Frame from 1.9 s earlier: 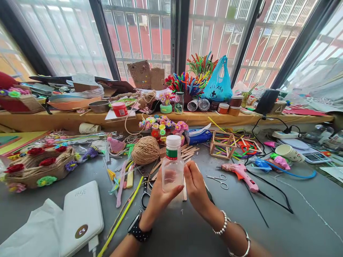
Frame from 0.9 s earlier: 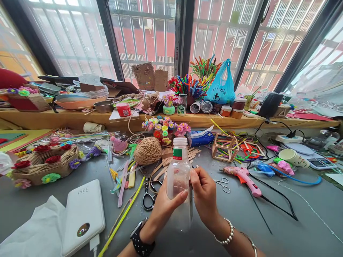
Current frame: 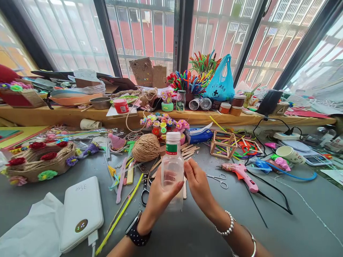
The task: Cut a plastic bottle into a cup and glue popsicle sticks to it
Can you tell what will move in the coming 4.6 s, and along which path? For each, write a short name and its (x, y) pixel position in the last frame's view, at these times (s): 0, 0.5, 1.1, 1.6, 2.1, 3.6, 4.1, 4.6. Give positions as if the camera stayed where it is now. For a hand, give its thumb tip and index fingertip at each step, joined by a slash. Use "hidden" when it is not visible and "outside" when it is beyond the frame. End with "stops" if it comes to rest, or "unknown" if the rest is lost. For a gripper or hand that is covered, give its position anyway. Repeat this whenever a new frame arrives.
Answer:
clear plastic bottle with white cap: (173, 170) (176, 178) (171, 169) (173, 174) (176, 181) (173, 171) stops
white-backed sticker label: (188, 196) (187, 196) (185, 195) (183, 194) (186, 201) (187, 180) (187, 177) (187, 174)
left hand: (182, 180)/(170, 163) (181, 182)/(178, 168) (180, 179)/(168, 161) (179, 192)/(177, 166) (176, 191)/(183, 174) (184, 188)/(179, 168) (185, 189)/(180, 168) (186, 193)/(182, 170)
right hand: (185, 164)/(186, 175) (188, 165)/(187, 177) (178, 168)/(183, 179) (185, 176)/(190, 193) (186, 173)/(192, 191) (182, 176)/(189, 184) (183, 181)/(185, 180) (185, 185)/(193, 192)

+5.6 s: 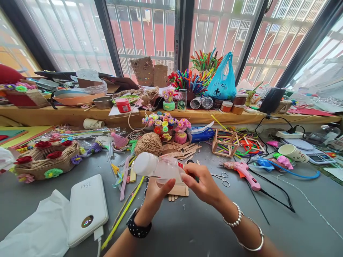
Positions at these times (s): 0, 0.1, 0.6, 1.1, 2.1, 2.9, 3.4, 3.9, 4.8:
clear plastic bottle with white cap: (163, 170) (165, 172) (165, 176) (168, 179) (149, 165) (148, 166) (154, 165) (158, 164) (175, 183)
white-backed sticker label: (182, 168) (184, 170) (183, 183) (182, 184) (187, 162) (225, 146) (234, 139) (236, 149) (223, 145)
left hand: (175, 178)/(172, 159) (177, 180)/(172, 160) (175, 189)/(173, 166) (164, 168)/(171, 167) (137, 156)/(146, 152) (129, 155)/(139, 150) unknown
right hand: (180, 175)/(189, 185) (176, 183)/(190, 184) (181, 175)/(189, 189) (182, 167)/(184, 183) (199, 152)/(204, 165) (250, 137)/(258, 151) (240, 138)/(239, 135) (237, 138)/(232, 136) (218, 142)/(225, 144)

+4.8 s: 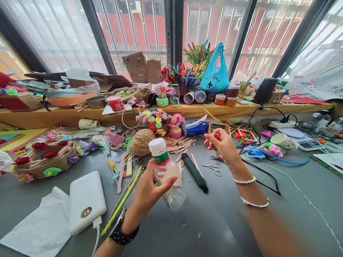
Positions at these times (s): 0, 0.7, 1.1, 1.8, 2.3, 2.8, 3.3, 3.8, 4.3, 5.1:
clear plastic bottle with white cap: (167, 175) (180, 170) (177, 169) (164, 161) (164, 163) (166, 163) (168, 163) (165, 162) (164, 162) (168, 162)
white-backed sticker label: (211, 137) (205, 139) (204, 149) (198, 149) (196, 154) (196, 153) (189, 153) stops
left hand: (173, 177)/(164, 162) (189, 186)/(175, 156) (185, 187)/(176, 160) (169, 168)/(166, 162) (167, 166)/(165, 161) (164, 164)/(167, 159) (170, 170)/(166, 155) (166, 170)/(159, 153) (168, 173)/(157, 153) (171, 174)/(159, 154)
right hand: (206, 134)/(214, 136) (203, 137)/(201, 134) (198, 142)/(199, 143) (202, 149)/(202, 136) (201, 150)/(198, 148) (198, 147)/(196, 148) (168, 160)/(169, 151) (172, 159)/(168, 146) (173, 161)/(166, 145) (178, 156)/(170, 148)

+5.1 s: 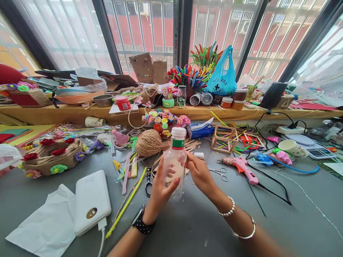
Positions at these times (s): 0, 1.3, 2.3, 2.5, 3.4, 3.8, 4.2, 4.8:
left hand: (178, 176)/(166, 155) (174, 174)/(161, 155) (175, 178)/(162, 158) (178, 180)/(163, 158) (174, 180)/(158, 158) (175, 181)/(157, 160) stops
right hand: (186, 159)/(177, 150) (181, 160)/(175, 146) (182, 160)/(173, 150) (184, 160)/(176, 150) (182, 162)/(175, 147) (181, 166)/(172, 149) (183, 164)/(174, 151) (182, 168)/(172, 150)

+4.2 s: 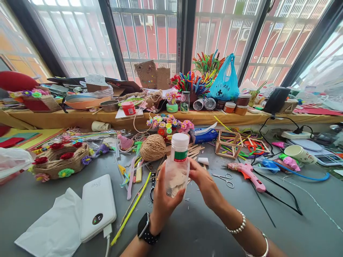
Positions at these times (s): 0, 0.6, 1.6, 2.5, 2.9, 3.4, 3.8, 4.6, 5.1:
left hand: (182, 187)/(165, 164) (180, 188)/(164, 165) (177, 186)/(162, 164) (177, 182)/(163, 162) stops
right hand: (189, 169)/(180, 155) (189, 173)/(179, 154) (189, 172)/(177, 155) (186, 170)/(177, 154) (185, 170)/(176, 161) (184, 169)/(178, 153) (191, 177)/(179, 157) (191, 164)/(178, 159) (188, 168)/(177, 154)

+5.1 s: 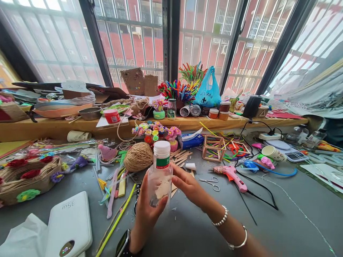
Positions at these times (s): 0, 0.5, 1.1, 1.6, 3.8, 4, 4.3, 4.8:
clear plastic bottle with white cap: (160, 178) (162, 178) (166, 175) (170, 175) (166, 177) (164, 171) (170, 176) (169, 177)
left hand: (165, 193)/(147, 172) (166, 195)/(149, 173) (168, 192)/(152, 171) (171, 192)/(157, 171) (168, 193)/(156, 173) (167, 189)/(154, 171) (172, 194)/(158, 171) (171, 194)/(156, 172)
right hand: (172, 177)/(162, 163) (171, 181)/(162, 165) (180, 178)/(174, 180) (183, 180)/(181, 185) unknown

